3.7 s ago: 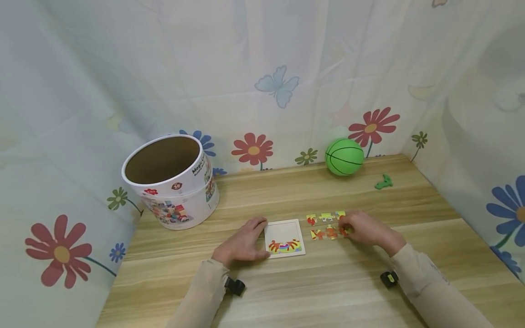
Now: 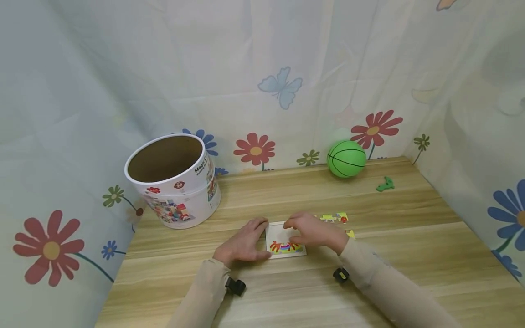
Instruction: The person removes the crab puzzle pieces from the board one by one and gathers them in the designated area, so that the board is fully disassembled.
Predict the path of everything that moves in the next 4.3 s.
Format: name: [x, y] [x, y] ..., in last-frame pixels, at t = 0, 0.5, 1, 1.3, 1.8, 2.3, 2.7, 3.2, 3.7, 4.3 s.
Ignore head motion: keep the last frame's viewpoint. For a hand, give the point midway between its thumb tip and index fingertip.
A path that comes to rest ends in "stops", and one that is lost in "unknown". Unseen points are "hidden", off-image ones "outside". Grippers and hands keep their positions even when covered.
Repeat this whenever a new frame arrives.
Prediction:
yellow corner puzzle piece with red crab legs: [275, 247] [275, 247] [275, 247] [275, 247] [276, 247] [276, 247] [276, 246] [276, 245] [277, 242] [284, 235]
right hand: [281, 232] [274, 240] [272, 245] [271, 245] [271, 245] [271, 245] [271, 246] [272, 245] [272, 243] [276, 238]

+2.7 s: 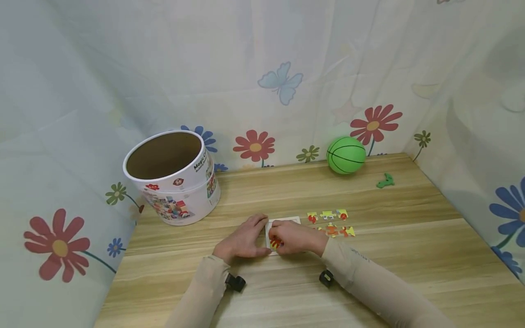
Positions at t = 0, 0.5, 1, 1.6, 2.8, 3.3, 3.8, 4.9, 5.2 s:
yellow corner puzzle piece with red crab legs: [276, 243] [276, 242] [277, 239] [283, 232] [306, 230] [314, 233] [318, 238] [321, 247] [321, 247]
right hand: [271, 243] [272, 243] [272, 240] [276, 235] [297, 231] [305, 233] [310, 239] [316, 248] [316, 249]

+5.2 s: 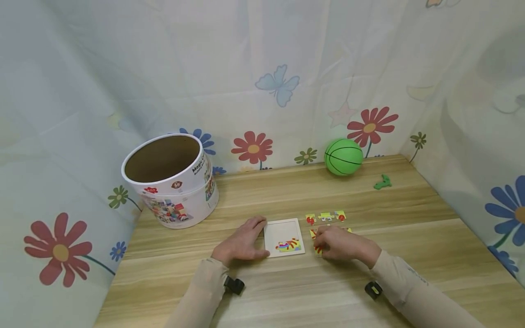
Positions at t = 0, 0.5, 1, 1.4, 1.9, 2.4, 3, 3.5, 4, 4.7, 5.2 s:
right hand: [314, 250] [313, 249] [308, 244] [296, 237] [282, 236] [277, 239] stops

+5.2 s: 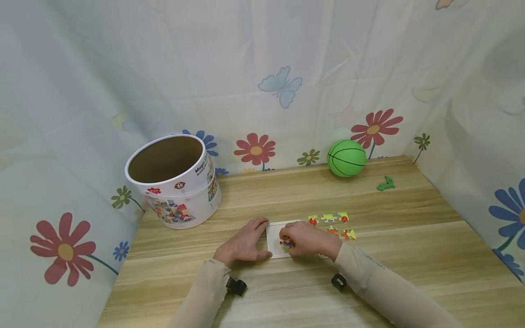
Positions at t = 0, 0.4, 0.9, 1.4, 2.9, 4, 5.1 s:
puzzle piece with purple label: [287, 243] [287, 241] [287, 241] [291, 236] [326, 239] [334, 248] [335, 250]
right hand: [281, 244] [280, 243] [280, 242] [283, 237] [317, 240] [329, 248] [328, 249]

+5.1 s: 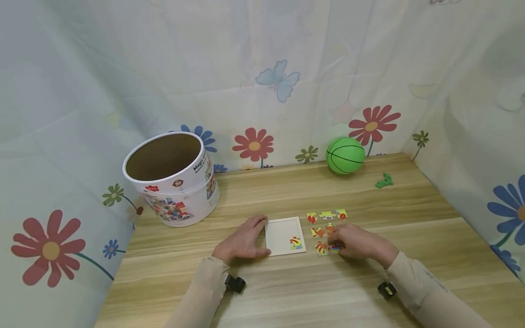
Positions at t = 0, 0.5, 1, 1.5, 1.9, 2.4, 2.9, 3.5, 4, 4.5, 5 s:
right hand: [328, 247] [329, 247] [328, 245] [316, 240] [309, 238] [298, 238] [291, 240] stops

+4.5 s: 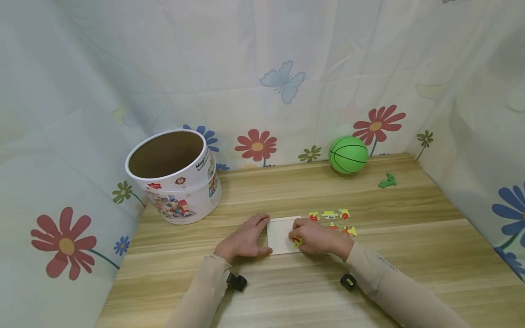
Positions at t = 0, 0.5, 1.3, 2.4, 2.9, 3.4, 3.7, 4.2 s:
corner puzzle piece with crab legs and blue patch: [298, 241] [299, 240] [306, 236] [325, 233] [334, 233] [341, 236] [345, 238] [351, 242]
right hand: [288, 241] [289, 241] [296, 237] [316, 233] [324, 234] [332, 234] [335, 236] [342, 239]

